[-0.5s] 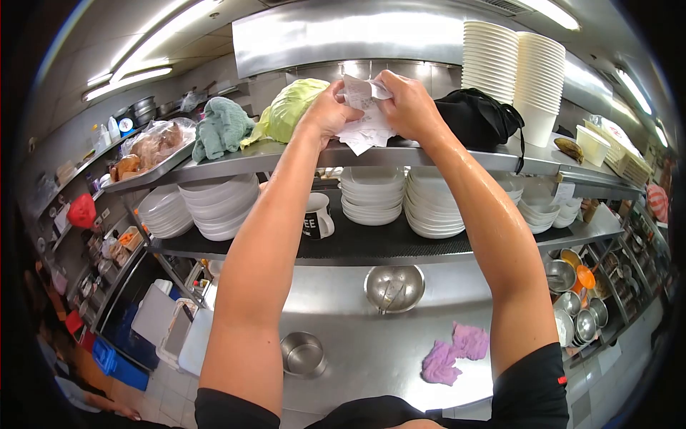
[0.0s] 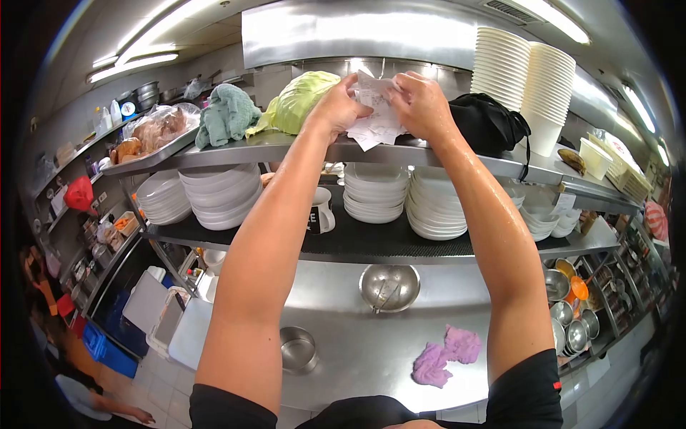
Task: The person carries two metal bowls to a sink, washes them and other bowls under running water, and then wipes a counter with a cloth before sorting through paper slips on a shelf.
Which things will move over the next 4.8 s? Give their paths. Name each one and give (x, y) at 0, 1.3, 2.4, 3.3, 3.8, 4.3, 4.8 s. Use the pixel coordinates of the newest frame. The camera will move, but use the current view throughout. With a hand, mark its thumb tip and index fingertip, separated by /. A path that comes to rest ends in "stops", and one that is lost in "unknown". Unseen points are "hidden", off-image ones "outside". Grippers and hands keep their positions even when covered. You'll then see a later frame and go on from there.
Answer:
left hand: (371, 109)/(358, 74) (373, 110)/(363, 73) (370, 110)/(363, 74) (365, 103)/(362, 93) (385, 106)/(373, 94) (373, 106)/(374, 93) (355, 105)/(361, 84)
right hand: (393, 91)/(393, 83) (400, 86)/(397, 79) (397, 87)/(395, 83) (391, 114)/(403, 113) (389, 113)/(403, 115) (393, 111)/(399, 111) (397, 109)/(396, 108)

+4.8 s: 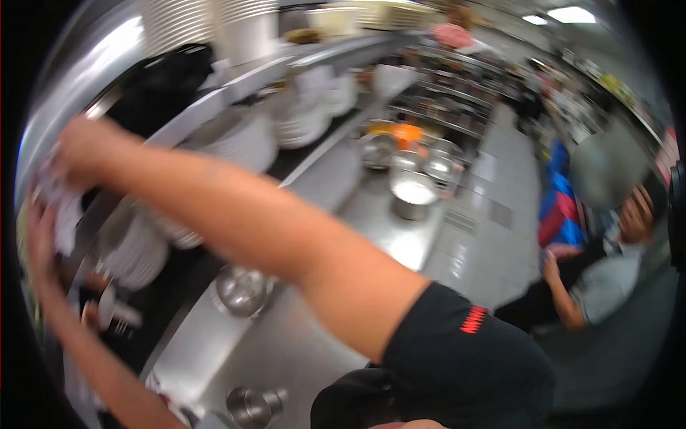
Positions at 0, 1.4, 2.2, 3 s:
right hand: (73, 170)/(75, 168) (48, 161)/(57, 162) (43, 180)/(56, 170) (53, 174)/(56, 166)

